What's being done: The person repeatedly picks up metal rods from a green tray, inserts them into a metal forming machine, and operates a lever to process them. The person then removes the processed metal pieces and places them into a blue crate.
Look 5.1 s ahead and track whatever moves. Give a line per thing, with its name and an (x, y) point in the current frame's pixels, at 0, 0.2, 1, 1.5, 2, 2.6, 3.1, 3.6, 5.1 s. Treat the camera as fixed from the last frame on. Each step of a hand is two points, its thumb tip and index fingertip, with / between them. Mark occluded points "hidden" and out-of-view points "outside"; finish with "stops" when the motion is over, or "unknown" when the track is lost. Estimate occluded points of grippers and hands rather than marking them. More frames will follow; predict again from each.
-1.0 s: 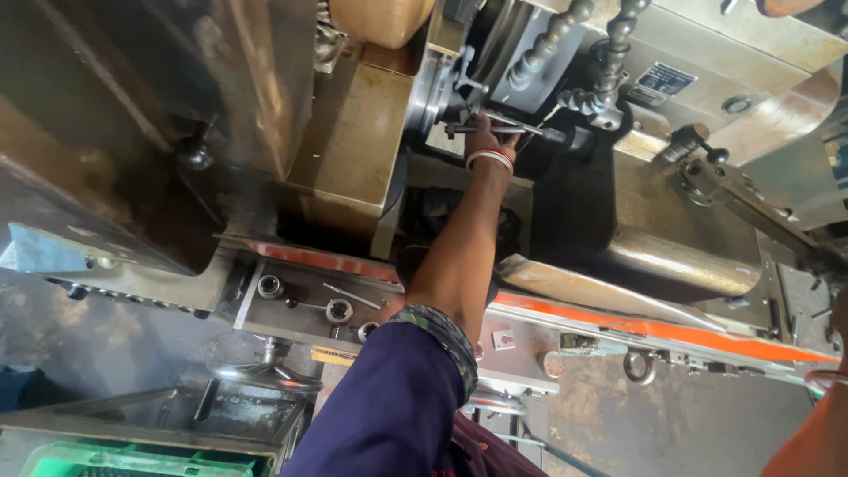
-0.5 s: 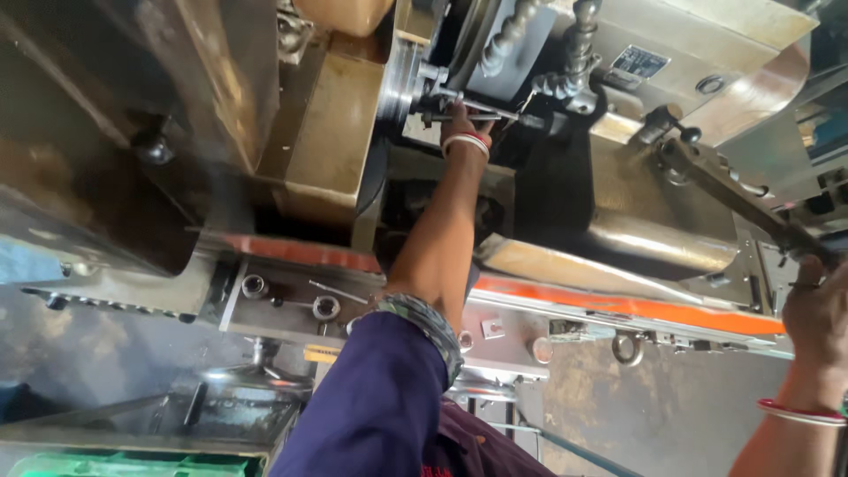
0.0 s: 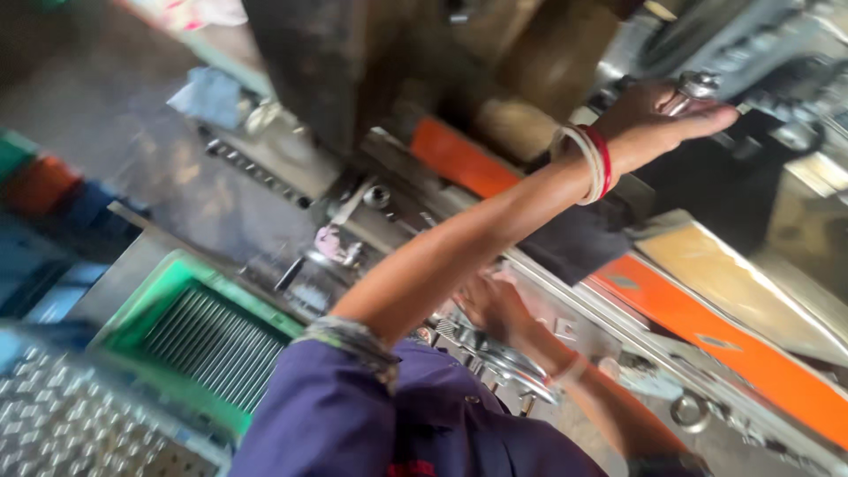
steel rod: (681, 97) (473, 88) (181, 253) (113, 309) outside hidden hidden hidden hidden
steel rod: hidden hidden hidden hidden hidden hidden (145, 370) (175, 408) (158, 404)
small metal wrench: hidden hidden (216, 247) (164, 293) (136, 334) (163, 297) hidden hidden (207, 415)
left hand: (727, 114)/(721, 104) (510, 110)/(480, 81) (182, 227)/(195, 245) (116, 279)/(137, 297) outside/(11, 440) (123, 468)/outside (104, 476)/outside (126, 390)/(146, 391) (174, 380)/(189, 400)
right hand: (453, 289)/(459, 265) (385, 233)/(393, 210) (224, 239)/(231, 264) (161, 316)/(173, 311) (108, 334)/(117, 340) (162, 290)/(148, 297) (147, 386)/(142, 382) (202, 405)/(221, 398) (219, 424)/(254, 446)

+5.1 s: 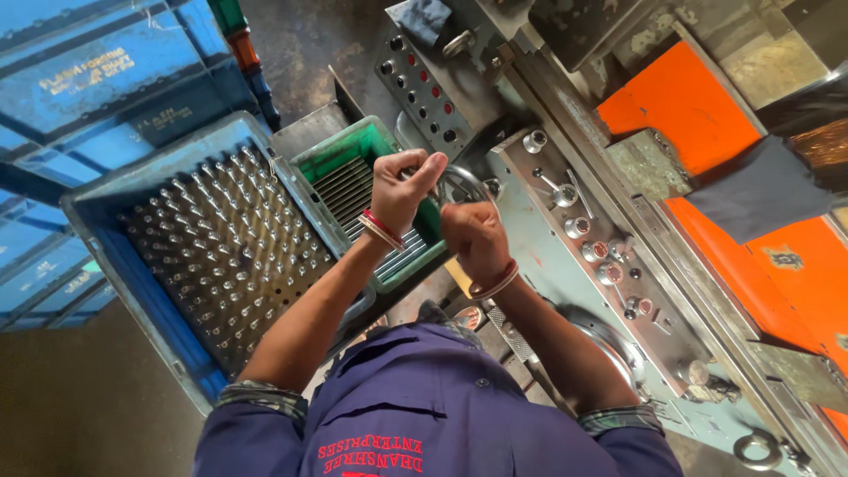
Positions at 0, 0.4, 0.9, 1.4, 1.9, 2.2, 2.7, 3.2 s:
steel rod: (415, 174) (343, 205) (553, 160) outside hidden hidden hidden hidden
left hand: (440, 156)/(434, 183) (347, 181)/(347, 182) (515, 84)/(514, 89) outside outside outside/(847, 161) outside outside
right hand: (453, 207)/(465, 241) (530, 295)/(529, 312) (654, 415)/(657, 416) outside outside outside outside unknown

